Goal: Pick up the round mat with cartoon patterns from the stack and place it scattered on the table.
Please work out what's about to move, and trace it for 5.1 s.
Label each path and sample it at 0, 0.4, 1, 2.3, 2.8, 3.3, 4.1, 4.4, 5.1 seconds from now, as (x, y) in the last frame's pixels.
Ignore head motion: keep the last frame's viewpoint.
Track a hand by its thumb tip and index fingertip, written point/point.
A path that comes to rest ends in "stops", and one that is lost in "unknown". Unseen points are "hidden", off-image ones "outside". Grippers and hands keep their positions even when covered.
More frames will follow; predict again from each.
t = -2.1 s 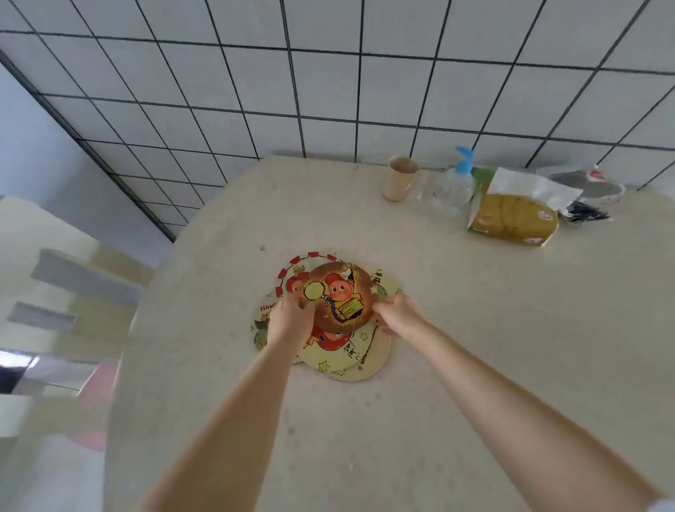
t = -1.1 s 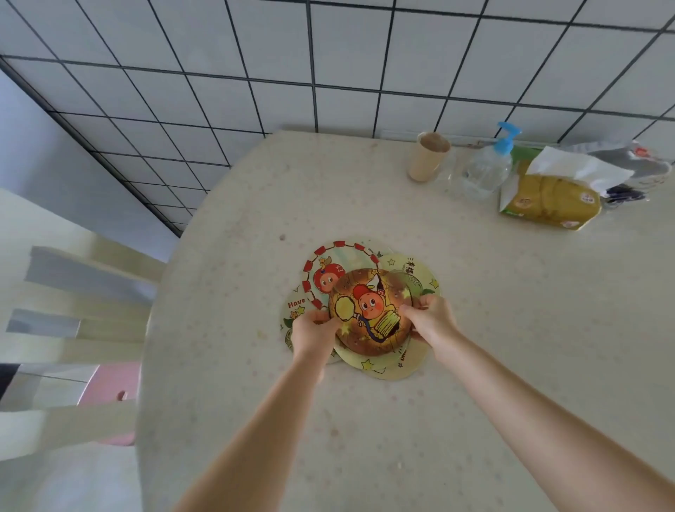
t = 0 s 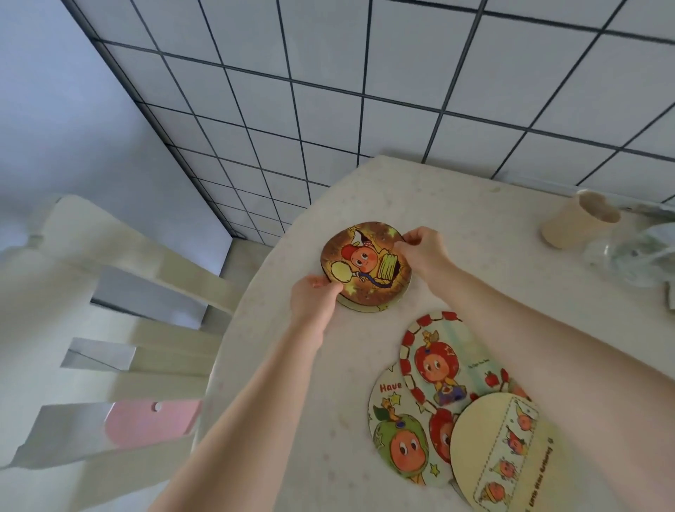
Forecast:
brown chef cartoon mat: (366, 263) (352, 309) (312, 460) stops
green mat with red apple character: (365, 305) (366, 268) stops
tan mat with cartoon strip: (514, 459) (514, 459) (514, 459) (500, 436) (462, 365) (450, 358) outside outside outside
mat with red dashed border: (451, 362) (451, 362) (451, 362) (451, 362) (451, 362) (421, 339) outside outside outside
left hand: (341, 283)/(337, 283) (309, 330)/(309, 324) (262, 496)/(264, 489) (454, 433)/(456, 421) (429, 389)/(414, 370) (419, 383)/(402, 363) outside outside outside
right hand: (396, 244)/(399, 240) (394, 296)/(399, 294) (373, 468)/(369, 452) (565, 428)/(552, 408) (518, 354)/(503, 336) (494, 342)/(488, 324) outside outside outside

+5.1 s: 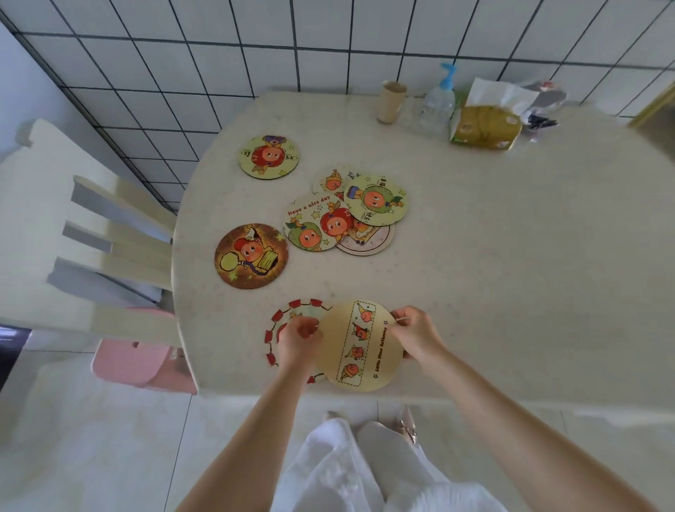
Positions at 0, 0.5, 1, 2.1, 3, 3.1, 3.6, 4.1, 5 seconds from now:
tan mat with cartoon strip: (360, 345) (420, 352) (412, 348) stops
"Have a nice day" mat: (317, 222) (317, 222) (317, 222) (323, 217) (386, 193) (384, 195) (385, 189) (445, 227) (547, 346)
left hand: (319, 333)/(320, 323) (386, 346)/(385, 333) (377, 330)/(377, 318) (294, 223)/(279, 212) (359, 207)/(354, 195) (359, 210)/(350, 197) (362, 201)/(362, 186) (416, 240)/(414, 228) (509, 364)/(506, 357)
right hand: (391, 322)/(387, 317) (459, 332)/(448, 324) (461, 301)/(449, 298) (342, 215)/(342, 219) (403, 193)/(399, 188) (402, 193)/(401, 190) (405, 189)/(403, 184) (460, 218)/(457, 212) (557, 322)/(551, 323)

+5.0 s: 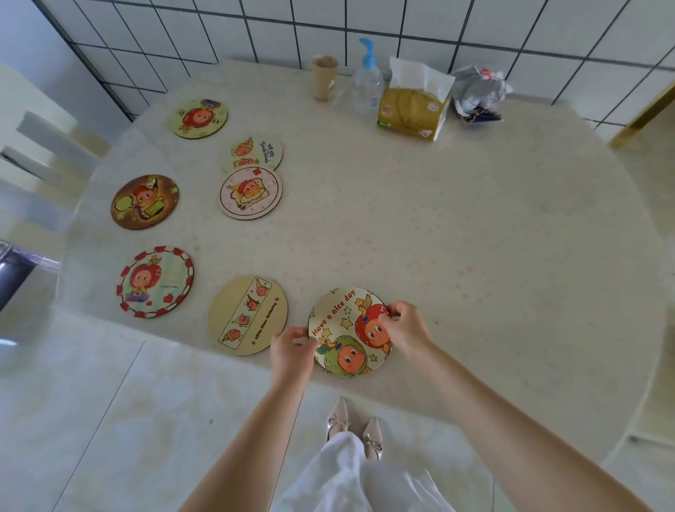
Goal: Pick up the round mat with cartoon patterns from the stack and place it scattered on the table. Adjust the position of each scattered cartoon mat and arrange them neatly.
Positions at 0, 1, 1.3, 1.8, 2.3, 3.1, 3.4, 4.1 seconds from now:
"Have a nice day" mat: (351, 331) (454, 371) (446, 363) stops
pink toast cartoon mat: (250, 192) (250, 192) (250, 192) (250, 192) (249, 189) (245, 149) (248, 151) (284, 163)
left hand: (313, 341)/(315, 335) (415, 353)/(418, 347) (399, 343)/(405, 333) (297, 259)/(303, 251) (228, 202)/(221, 195) (217, 160)/(224, 149) (220, 162)/(227, 157) (257, 175)/(259, 161)
right hand: (381, 314)/(378, 315) (497, 379)/(489, 370) (504, 362)/(496, 348) (372, 249)/(365, 249) (286, 188)/(291, 190) (269, 145)/(272, 133) (276, 146)/(277, 137) (313, 156)/(312, 146)

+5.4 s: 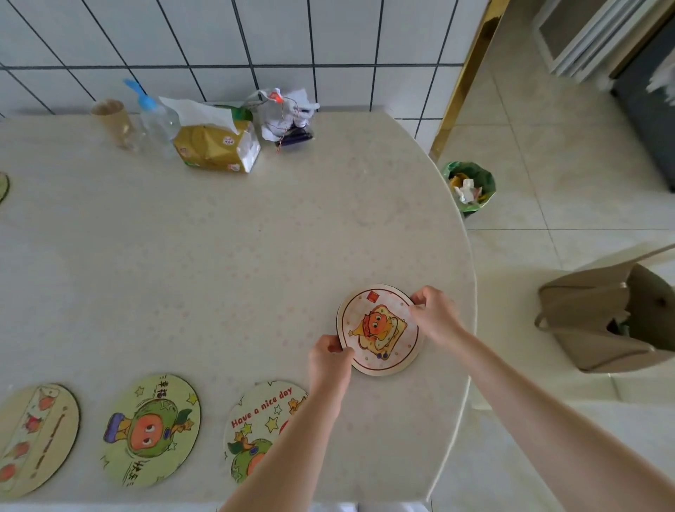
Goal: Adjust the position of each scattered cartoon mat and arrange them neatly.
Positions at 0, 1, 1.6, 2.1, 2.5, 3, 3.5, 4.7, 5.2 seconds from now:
"Have a nice day" mat: (264, 428) (264, 428) (264, 428) (264, 428) (264, 428) (264, 428) (264, 428) (276, 439) (284, 444)
pink toast cartoon mat: (379, 329) (373, 206) stops
pale "We are Twinkle Twinkle" mat: (380, 336) (380, 336) (380, 336) (380, 336) (380, 336) (384, 342) (383, 317) stops
left hand: (347, 354)/(348, 343) (346, 221)/(352, 210) (336, 201)/(339, 191) (336, 214)/(339, 210) (352, 314)/(351, 301) (360, 307)/(366, 307) (349, 324)/(348, 314) (238, 442)/(230, 413) (238, 448)/(238, 435)
right hand: (414, 307)/(408, 304) (402, 188)/(398, 182) (400, 199)/(402, 199) (416, 211)/(410, 209) (419, 304)/(416, 297) (420, 333)/(419, 322) (414, 302)/(411, 292) (326, 429)/(328, 412) (325, 436)/(320, 432)

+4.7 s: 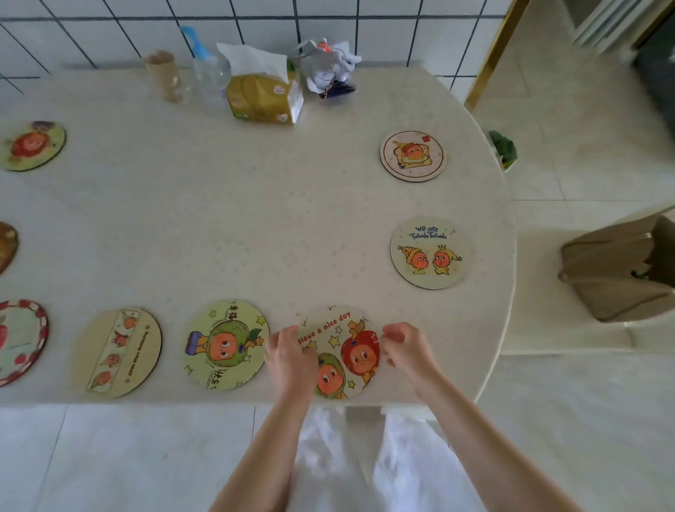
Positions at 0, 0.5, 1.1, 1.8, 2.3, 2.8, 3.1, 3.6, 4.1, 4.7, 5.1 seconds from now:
"Have a nice day" mat: (337, 352) (347, 353) (388, 352) (395, 350) stops
green mat with green melon character: (227, 344) (227, 344) (227, 344) (227, 344) (242, 344) (236, 347) (273, 346) (277, 347) (283, 344) stops
left hand: (306, 351)/(296, 329) (308, 354)/(307, 343) (348, 338)/(347, 327) (264, 339)/(265, 321) (210, 325)/(213, 293) (207, 324)/(212, 306) (221, 347)/(215, 346) (230, 358)/(223, 359) (183, 343)/(184, 343) (59, 371)/(68, 360) (74, 338)/(74, 332)
right hand: (385, 341)/(382, 331) (385, 345)/(380, 343) (429, 363)/(427, 360) (353, 342)/(343, 341) (258, 383)/(255, 383) (249, 360)/(255, 352) (295, 328)/(295, 315) (299, 317)/(293, 309) (240, 296)/(237, 284) (143, 311)/(151, 304) (154, 324)/(158, 325)

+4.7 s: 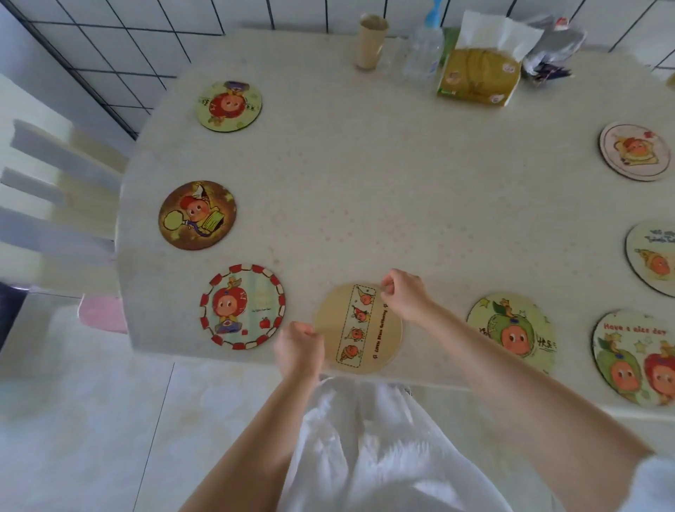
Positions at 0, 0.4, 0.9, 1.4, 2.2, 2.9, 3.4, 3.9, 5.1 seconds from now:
brown chef cartoon mat: (197, 215) (197, 215) (197, 215) (197, 215) (197, 215) (197, 215) (196, 215) (204, 206) (210, 203)
left hand: (310, 340)/(318, 331) (328, 311)/(328, 305) (337, 301)/(345, 288) (290, 282)/(299, 272) (201, 302)/(205, 293) (171, 263)/(171, 250) (168, 231)/(164, 229) (167, 202)/(167, 199) (214, 116)/(195, 114)
right hand: (384, 290)/(384, 283) (400, 305)/(399, 306) (416, 341)/(411, 337) (381, 311)/(375, 317) (282, 299)/(284, 308) (263, 259)/(267, 252) (225, 190)/(233, 192) (238, 204)/(240, 208) (237, 69)/(239, 73)

